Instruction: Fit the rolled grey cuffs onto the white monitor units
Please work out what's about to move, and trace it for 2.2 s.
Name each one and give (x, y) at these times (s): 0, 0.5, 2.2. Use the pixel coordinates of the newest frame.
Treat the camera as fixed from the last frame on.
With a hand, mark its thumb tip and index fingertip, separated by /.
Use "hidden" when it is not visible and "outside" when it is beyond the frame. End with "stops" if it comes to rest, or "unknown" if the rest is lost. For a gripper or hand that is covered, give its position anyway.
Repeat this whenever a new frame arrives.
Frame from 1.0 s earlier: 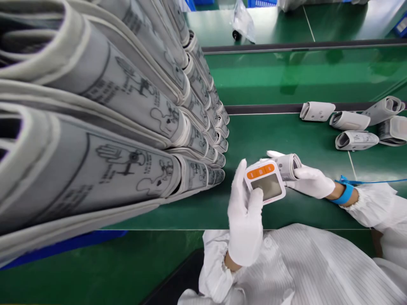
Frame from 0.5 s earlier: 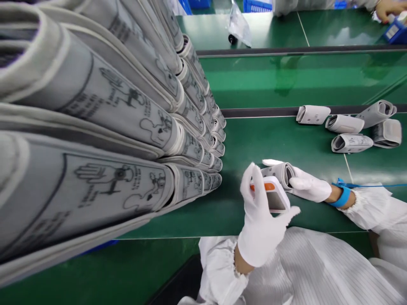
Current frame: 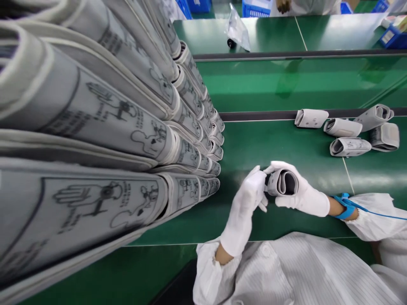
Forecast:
white monitor unit with orange buttons: (261, 192) (250, 184) (253, 204)
rolled grey cuff: (282, 183) (283, 177) (279, 203)
right hand: (276, 206)/(273, 166) (276, 201)/(278, 171) (270, 230)/(272, 177)

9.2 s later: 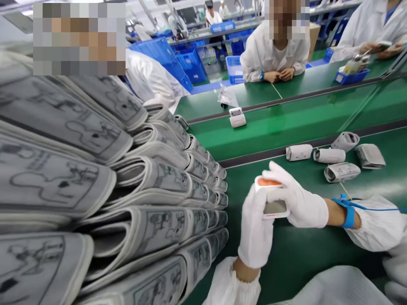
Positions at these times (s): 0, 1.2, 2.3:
white monitor unit with orange buttons: (272, 197) hidden (266, 184)
right hand: (273, 210)/(266, 200) (273, 191)/(260, 186) (271, 180)/(268, 159)

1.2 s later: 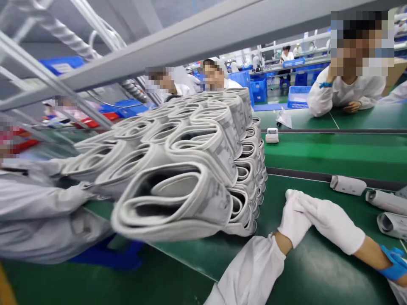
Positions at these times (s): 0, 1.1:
left hand: (295, 189)/(303, 193) (297, 184)/(302, 184)
right hand: (308, 208)/(295, 199) (307, 198)/(307, 178)

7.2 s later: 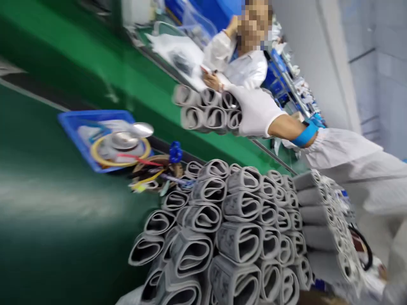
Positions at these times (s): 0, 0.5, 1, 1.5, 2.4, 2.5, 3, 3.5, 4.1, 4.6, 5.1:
white monitor unit with orange buttons: hidden hidden hidden hidden (268, 255) (270, 255) (275, 260) (273, 263) (279, 267) (282, 250) (290, 255)
bunch of rolled grey cuffs: (209, 108) (288, 203) (326, 250) (278, 233) (274, 221) (275, 221) (283, 224) (286, 221) (284, 219) (299, 228) (294, 222)

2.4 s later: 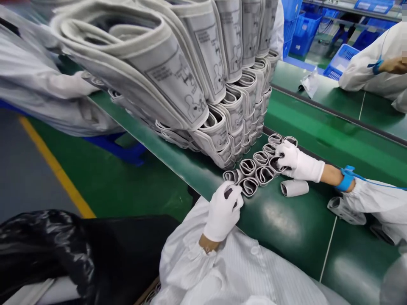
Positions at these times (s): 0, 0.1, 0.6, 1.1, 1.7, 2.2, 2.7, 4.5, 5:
white monitor unit with orange buttons: (231, 195) (234, 196) (232, 200) (227, 201) (223, 202) (276, 222) (275, 225) stops
bunch of rolled grey cuffs: (262, 165) (263, 165) (267, 164) (277, 163) (283, 168) (284, 165) (284, 161) hidden hidden
row of rolled grey cuffs: hidden hidden hidden hidden hidden hidden hidden (280, 163) (259, 153)
left hand: (231, 199)/(241, 189) (233, 199)/(244, 191) (235, 193)/(240, 187) (228, 194)/(232, 185) (230, 201)/(235, 193) (279, 245)/(286, 222) (276, 177)/(283, 165) (278, 170)/(274, 155) (262, 158)/(255, 147)
right hand: (279, 170)/(280, 169) (283, 168)/(284, 169) (261, 196)/(256, 187) (276, 203)/(277, 187) (287, 173)/(279, 163) (311, 178)/(312, 164) (286, 171)/(286, 150) unknown

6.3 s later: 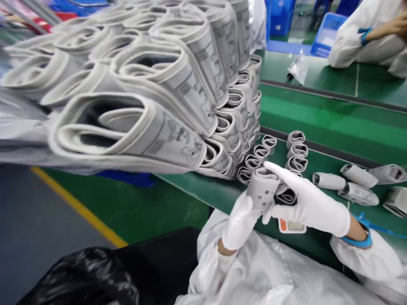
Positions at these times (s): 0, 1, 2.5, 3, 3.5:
row of rolled grey cuffs: (257, 158) (257, 158) (254, 160) (251, 159) (266, 149)
rolled grey cuff: (262, 191) (289, 162) hidden hidden (267, 132)
left hand: (255, 195)/(266, 186) (285, 174)/(274, 152) (259, 159)/(259, 148) (258, 157)/(258, 146) (268, 169)/(267, 150)
right hand: (269, 209)/(263, 162) (288, 161)/(281, 142) unknown

